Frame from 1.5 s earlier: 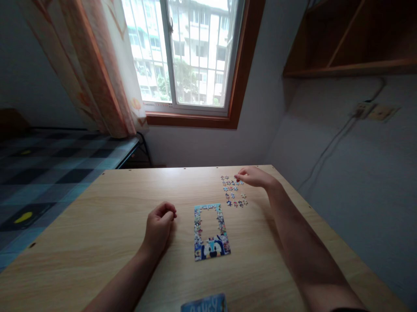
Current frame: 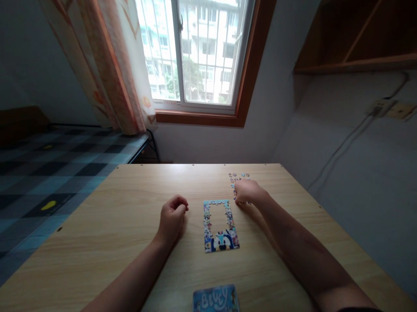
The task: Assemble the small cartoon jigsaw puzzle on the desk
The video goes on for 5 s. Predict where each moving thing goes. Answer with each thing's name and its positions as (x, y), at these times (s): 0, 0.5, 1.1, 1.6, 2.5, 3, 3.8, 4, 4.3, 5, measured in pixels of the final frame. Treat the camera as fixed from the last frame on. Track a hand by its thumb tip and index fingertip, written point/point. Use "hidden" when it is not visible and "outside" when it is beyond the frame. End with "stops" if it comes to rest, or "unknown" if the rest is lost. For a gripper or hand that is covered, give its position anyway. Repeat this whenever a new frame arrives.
small jigsaw piece: (237, 202) (235, 202) (234, 202) (234, 207) (214, 230) (215, 228) (215, 234) stops
left hand: (184, 208)/(187, 208) (184, 209)/(187, 207) (184, 208)/(187, 208) (185, 209)/(188, 207) (196, 210)/(201, 210) (209, 217)/(205, 202) (210, 218)/(205, 204) (210, 218)/(205, 204) (210, 217)/(206, 204) (216, 229)/(211, 207)
right hand: (242, 204)/(240, 200) (239, 205)/(239, 204) (240, 207)/(238, 203) (238, 209)/(238, 206) (216, 235)/(216, 231) (219, 231)/(214, 229) (218, 237)/(214, 241) (217, 238)/(214, 241) (221, 222)/(216, 222) (267, 190)/(263, 186)

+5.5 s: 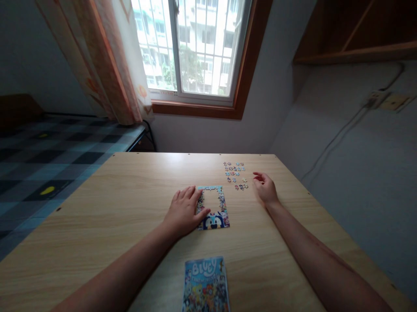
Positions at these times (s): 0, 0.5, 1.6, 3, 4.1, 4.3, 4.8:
left hand: (207, 209)/(203, 192) (207, 211)/(202, 191) (198, 192)/(199, 186) (178, 185)/(179, 182) (178, 188)/(183, 187) (183, 188)/(186, 189) (182, 187)/(187, 187)
right hand: (255, 179)/(253, 175) (254, 183)/(252, 181) (257, 183)/(252, 178) (254, 170)/(254, 166) (251, 165)/(249, 165) (246, 164)/(243, 164) (236, 175)/(233, 173)

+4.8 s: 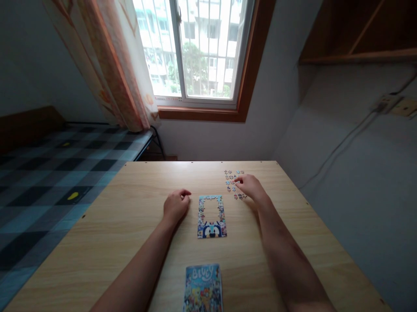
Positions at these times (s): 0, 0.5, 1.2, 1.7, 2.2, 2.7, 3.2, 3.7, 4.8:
small jigsaw piece: (231, 177) (231, 177) (231, 177) (231, 177) (231, 177) (231, 177) (231, 177) (231, 177) (220, 193)
left hand: (186, 196)/(190, 195) (177, 189)/(180, 186) (178, 189)/(181, 186) (178, 189)/(181, 186) (179, 189)/(181, 186) (179, 189)/(181, 186) (178, 189)/(182, 186) (178, 189)/(182, 186) (187, 192)/(191, 189)

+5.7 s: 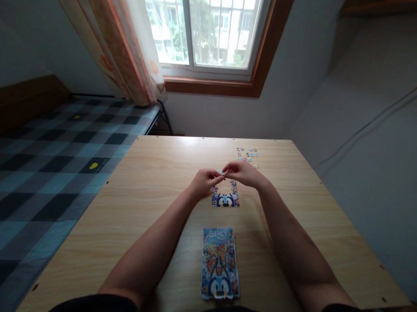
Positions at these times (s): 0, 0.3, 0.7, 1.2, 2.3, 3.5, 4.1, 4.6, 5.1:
small jigsaw piece: (223, 174) (222, 176) (222, 177) (229, 181) (225, 195) hidden hidden hidden hidden
left hand: (224, 179)/(223, 182) (223, 177)/(222, 180) (224, 178)/(221, 183) (219, 175)/(220, 181) (217, 181)/(218, 167) (227, 189)/(225, 171) (228, 193)/(226, 172) stops
right hand: (224, 177)/(223, 176) (225, 180)/(224, 180) (224, 179)/(223, 180) (231, 183)/(229, 185) (227, 195)/(225, 198) (266, 161)/(263, 162) (270, 161)/(266, 159) (268, 163)/(264, 160) (267, 163)/(262, 160)

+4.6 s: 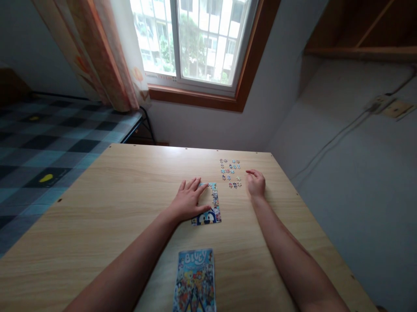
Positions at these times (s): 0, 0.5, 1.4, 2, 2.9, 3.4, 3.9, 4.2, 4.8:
small jigsaw piece: (231, 166) (231, 166) (229, 167) (232, 169) (219, 197) (216, 201) (214, 201) (217, 204) (213, 208)
left hand: (210, 208)/(208, 185) (210, 208)/(207, 184) (194, 182)/(194, 171) (189, 175)/(192, 170) (212, 197)/(211, 193) (215, 202)/(215, 199) (214, 203)/(213, 201) (209, 203)/(212, 191) (207, 205)/(210, 194)
right hand: (250, 175)/(246, 172) (249, 175)/(245, 173) (229, 166)/(230, 165) (232, 169)/(234, 166) (219, 197)/(221, 192) (215, 203)/(219, 200) (216, 204)/(213, 204) (217, 206)/(215, 206) (215, 211)/(212, 212)

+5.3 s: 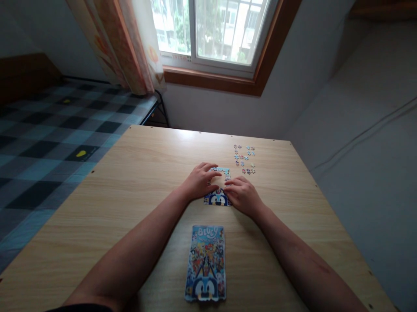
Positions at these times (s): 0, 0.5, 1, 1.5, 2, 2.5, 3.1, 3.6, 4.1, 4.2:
left hand: (217, 186)/(221, 177) (217, 185)/(221, 177) (222, 187)/(223, 172) (222, 188)/(223, 172) (209, 170)/(206, 161) (199, 164)/(196, 159) (179, 152)/(182, 154) (176, 152)/(179, 157) stops
right hand: (225, 191)/(222, 193) (227, 190)/(224, 191) (238, 186)/(229, 188) (233, 190)/(224, 191) (264, 172)/(266, 165) (262, 172)/(265, 162) (263, 162)/(260, 153) (261, 153)/(257, 148) (258, 147)/(254, 144) (257, 147)/(253, 144)

